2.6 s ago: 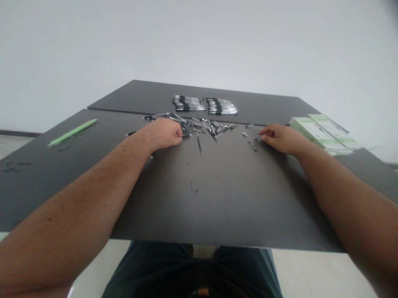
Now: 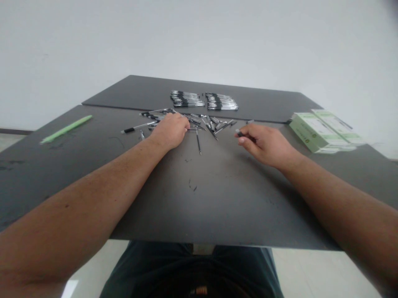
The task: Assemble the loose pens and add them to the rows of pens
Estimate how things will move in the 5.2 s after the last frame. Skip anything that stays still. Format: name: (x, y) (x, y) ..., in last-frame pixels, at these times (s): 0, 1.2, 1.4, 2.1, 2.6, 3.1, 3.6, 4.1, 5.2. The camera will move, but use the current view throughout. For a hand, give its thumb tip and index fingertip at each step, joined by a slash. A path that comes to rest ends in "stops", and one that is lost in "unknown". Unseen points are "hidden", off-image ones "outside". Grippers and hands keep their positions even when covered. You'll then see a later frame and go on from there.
clear pen barrel with black grip: (244, 136) (237, 142) (237, 143) (236, 145) (236, 146) (237, 146) (238, 145) (238, 145) (232, 151)
thin ink refill: hidden (213, 134) (214, 147) (214, 139) (215, 139) (213, 127) (211, 127) (212, 127) (218, 146)
left hand: (185, 128)/(187, 130) (212, 133)/(214, 132) (218, 138)/(217, 139) (212, 124)/(209, 131) (209, 119)/(207, 123) (204, 107)/(198, 116) (202, 107)/(196, 115) (204, 107)/(197, 117) (217, 148)/(216, 149)
right hand: (239, 140)/(237, 140) (235, 145)/(230, 144) (235, 146)/(229, 145) (234, 149)/(229, 148) (233, 150)/(228, 149) (235, 149)/(229, 149) (236, 149)/(230, 148) (237, 149)/(231, 148) (231, 155)/(229, 152)

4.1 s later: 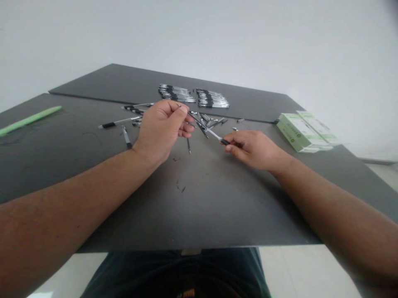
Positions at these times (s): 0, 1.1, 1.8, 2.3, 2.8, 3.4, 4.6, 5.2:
clear pen barrel with black grip: (229, 144) (222, 150) (232, 136) (239, 129) (258, 119) (262, 116) (258, 117) (255, 117)
thin ink refill: (202, 125) (209, 145) (224, 128) (233, 117) (259, 101) (263, 97) (257, 100) (253, 100)
left hand: (194, 103)/(187, 113) (207, 147)/(206, 148) (182, 121)/(183, 118) (172, 121)/(175, 118) (179, 125)/(181, 124) (224, 129)/(225, 130) (232, 131)/(228, 134) (224, 132)/(225, 133)
right hand: (227, 148)/(221, 147) (221, 154)/(219, 151) (229, 141)/(229, 138) (233, 131)/(237, 129) (254, 112)/(258, 113) (258, 113)/(261, 111) (255, 115)/(258, 114) (252, 117)/(255, 114)

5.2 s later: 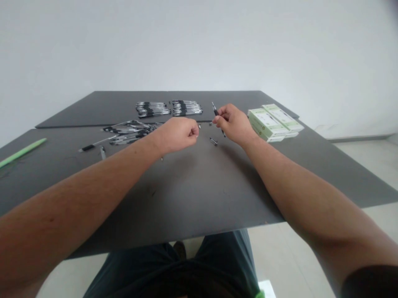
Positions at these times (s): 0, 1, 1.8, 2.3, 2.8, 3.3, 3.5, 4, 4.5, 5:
clear pen barrel with black grip: (219, 119) (194, 142) (194, 147) stops
thin ink refill: (213, 105) (188, 136) (184, 143) hidden hidden hidden hidden hidden hidden hidden
silver pen tip cone: (199, 127) (172, 140) (174, 141) (179, 147) stops
left hand: (192, 137)/(195, 138) (174, 141)/(172, 141) (175, 142)/(173, 141) (179, 148)/(178, 148) (178, 148)/(179, 148) stops
right hand: (216, 119)/(218, 117) (193, 147)/(195, 144) (193, 151)/(193, 149) (193, 153)/(192, 151) (192, 150)/(189, 152) (192, 152)/(188, 151) (192, 151)/(188, 150) (192, 152)/(189, 149) (193, 152)/(193, 150) (192, 151)/(194, 152)

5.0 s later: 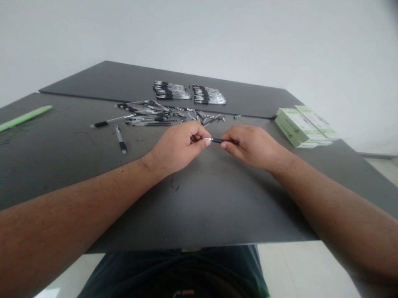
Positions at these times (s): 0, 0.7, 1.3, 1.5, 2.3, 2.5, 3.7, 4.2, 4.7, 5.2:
clear pen barrel with black grip: (221, 142) (222, 142) (220, 142) (220, 142) (218, 143) (218, 144) (217, 147) (217, 147) (249, 113) (244, 131)
silver pen tip cone: (209, 139) (209, 140) (208, 140) (208, 140) (207, 141) (207, 142) (206, 145) (206, 145) (242, 105) (233, 126)
left hand: (208, 141)/(207, 142) (208, 142)/(207, 143) (208, 143)/(206, 143) (208, 142)/(206, 144) (207, 142)/(205, 144) (206, 143)/(204, 145) (203, 145)/(202, 148) (204, 146)/(203, 147) (189, 127)/(190, 126) (190, 130)/(193, 129)
right hand: (221, 145)/(221, 146) (223, 147)/(220, 144) (223, 146)/(221, 145) (224, 146)/(222, 145) (221, 147)/(220, 148) (220, 147)/(219, 148) (218, 151)/(216, 151) (219, 150)/(217, 151) (248, 118)/(247, 121) (238, 141)/(242, 138)

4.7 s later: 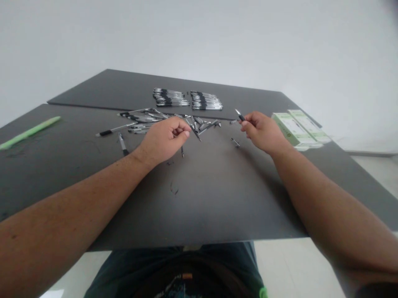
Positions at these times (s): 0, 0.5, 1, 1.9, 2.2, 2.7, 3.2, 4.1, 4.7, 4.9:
clear pen barrel with black grip: (243, 119) (239, 135) (236, 138) (228, 141) (226, 143) (225, 142) (222, 144) (222, 142) (216, 144) (216, 145)
silver pen tip cone: (237, 112) (229, 131) (226, 134) (219, 135) (217, 137) (218, 134) (216, 136) (212, 141) hidden hidden
clear pen cap with black clip: (235, 142) hidden hidden (221, 146) (219, 147) (216, 148) (209, 150) (202, 139) (204, 143) (205, 145)
left hand: (187, 134)/(188, 133) (188, 137)/(191, 136) (191, 141)/(193, 141) (199, 150)/(204, 148) (199, 152)/(205, 150) (204, 155)/(209, 151) (208, 158)/(205, 152) (197, 142)/(199, 137) (200, 146)/(203, 142) (201, 147)/(203, 144)
right hand: (242, 124)/(242, 127) (234, 145)/(238, 142) (236, 143)/(237, 146) (222, 146)/(224, 148) (221, 149)/(222, 149) (218, 150)/(217, 150) (213, 152)/(213, 153) (224, 145)/(219, 145) (220, 146)/(213, 146) (219, 148)/(215, 146)

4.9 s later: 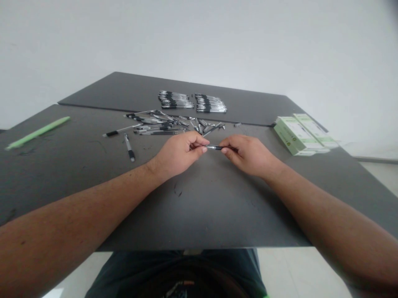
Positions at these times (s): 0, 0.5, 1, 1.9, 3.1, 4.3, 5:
clear pen barrel with black grip: (220, 148) (219, 148) (220, 144) (240, 114) hidden hidden hidden
clear pen cap with black clip: (210, 147) (210, 147) (208, 142) (234, 108) hidden hidden hidden
left hand: (205, 149)/(207, 146) (205, 149)/(206, 148) (200, 143)/(202, 140) (200, 147)/(205, 148) (202, 151)/(208, 153) (208, 149)/(214, 152) (208, 149)/(214, 152)
right hand: (223, 151)/(219, 149) (222, 152)/(218, 143) (226, 146)/(224, 146) (247, 120)/(242, 118) (222, 115)/(220, 114) (168, 126)/(165, 128) (168, 129)/(169, 131)

